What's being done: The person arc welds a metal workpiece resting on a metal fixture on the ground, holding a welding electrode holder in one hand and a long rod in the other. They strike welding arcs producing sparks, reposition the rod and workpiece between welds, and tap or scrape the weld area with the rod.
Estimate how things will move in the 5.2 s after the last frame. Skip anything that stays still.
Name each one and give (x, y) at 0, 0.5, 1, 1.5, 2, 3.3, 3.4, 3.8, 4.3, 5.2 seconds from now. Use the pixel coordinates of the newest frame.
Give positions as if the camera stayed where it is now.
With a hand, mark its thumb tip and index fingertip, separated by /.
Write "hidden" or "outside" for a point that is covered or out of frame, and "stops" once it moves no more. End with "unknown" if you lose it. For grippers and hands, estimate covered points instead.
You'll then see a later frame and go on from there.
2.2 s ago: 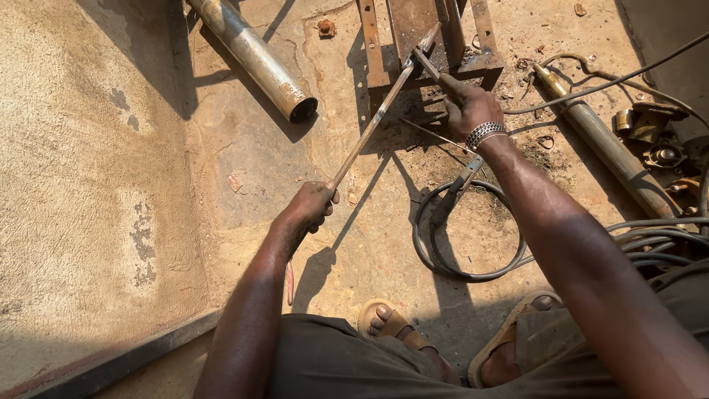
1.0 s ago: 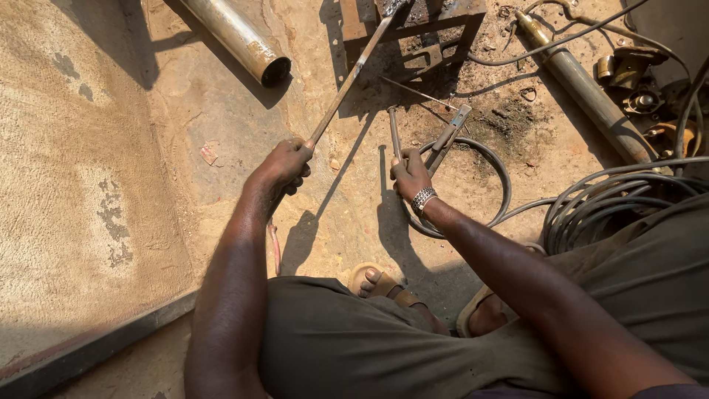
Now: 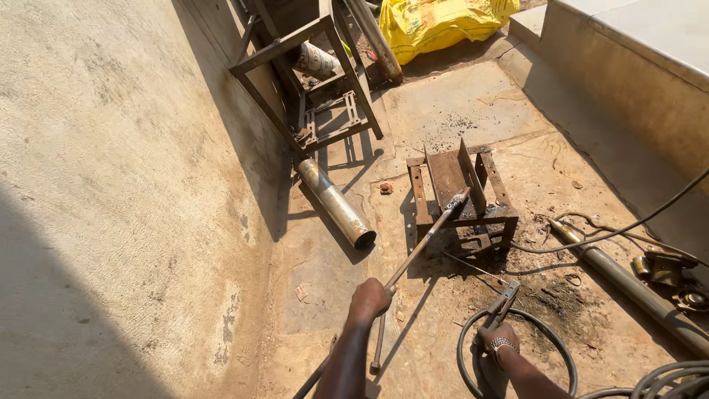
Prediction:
long metal rod: (397, 275) (387, 283) (386, 282) (394, 267) stops
welding electrode holder with cable: (497, 315) (534, 307) (598, 213) (540, 190) (531, 192) (528, 201) (529, 202) (524, 201) (524, 204) (528, 194)
left hand: (397, 288)/(379, 294) (384, 291)/(368, 303) (378, 293)/(373, 294) (389, 277)/(379, 286) (390, 270)/(382, 279) stops
right hand: (469, 323)/(481, 330) (514, 310)/(529, 307) (574, 244)/(598, 227) (539, 220)/(549, 183) (531, 222)/(541, 185) (529, 226)/(539, 190) (528, 227)/(539, 192) (526, 228)/(534, 191) (525, 233)/(532, 196) (528, 225)/(540, 188)

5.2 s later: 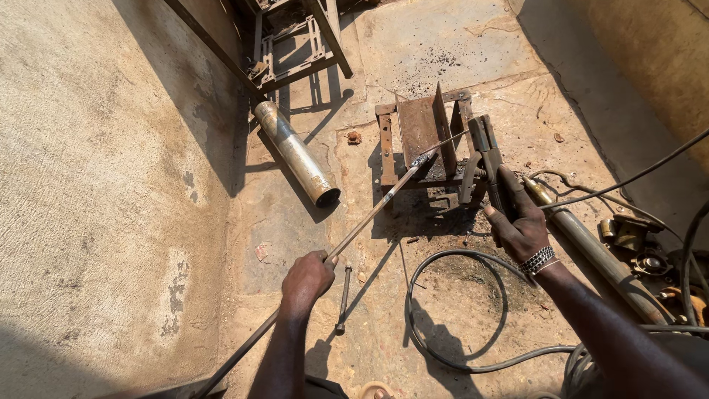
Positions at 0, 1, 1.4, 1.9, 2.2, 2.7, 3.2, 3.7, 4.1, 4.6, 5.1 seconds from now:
welding electrode holder with cable: (493, 170) (516, 174) (496, 177) (489, 179) (496, 178) (469, 185) (484, 177) (465, 187) (485, 176) stops
right hand: (487, 210)/(505, 168) (505, 204)/(532, 164) (487, 209)/(511, 169) (479, 217)/(498, 176) (483, 213)/(506, 174) (467, 226)/(482, 184) (477, 215)/(498, 174) (468, 227)/(480, 185) (479, 217)/(500, 175) stops

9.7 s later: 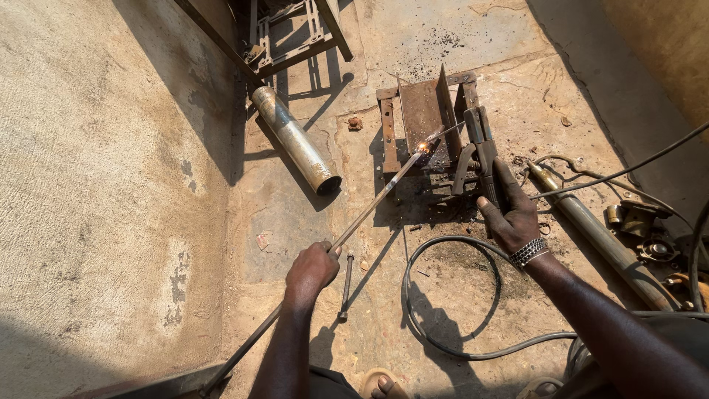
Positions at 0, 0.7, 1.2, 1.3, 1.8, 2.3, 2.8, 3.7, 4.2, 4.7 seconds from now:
welding electrode holder with cable: (486, 160) (487, 159) (478, 168) (477, 168) (477, 166) (483, 161) (485, 160) (483, 162) (480, 165) (520, 183)
right hand: (480, 201)/(502, 159) (480, 202)/(502, 161) (474, 208)/(493, 168) (473, 207)/(492, 167) (474, 206)/(492, 165) (478, 202)/(497, 160) (479, 200)/(500, 158) (480, 203)/(499, 162) (476, 207)/(496, 165) (510, 190)/(530, 165)

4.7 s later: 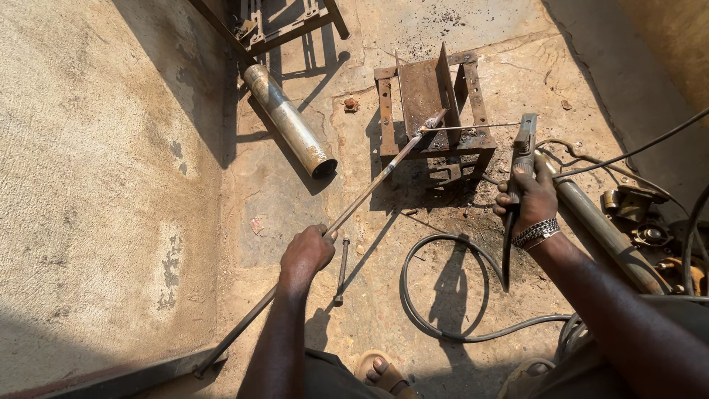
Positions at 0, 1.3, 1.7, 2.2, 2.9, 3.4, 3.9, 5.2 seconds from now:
welding electrode holder with cable: (521, 164) (559, 151) (560, 150) (559, 138) (560, 139) (550, 153) (533, 156) (507, 136)
left hand: (335, 233)/(328, 235) (342, 248)/(330, 243) (338, 245)/(331, 253) (327, 236)/(321, 246) (327, 240)/(321, 245) (326, 243)/(319, 242) (327, 245)/(319, 245) (333, 246)/(324, 243)
right hand: (511, 171)/(532, 146) (542, 170)/(563, 142) (543, 168)/(562, 141) (541, 166)/(559, 141) (539, 171)/(564, 141) (535, 174)/(560, 142) (519, 179)/(552, 140) (496, 179)/(518, 136)

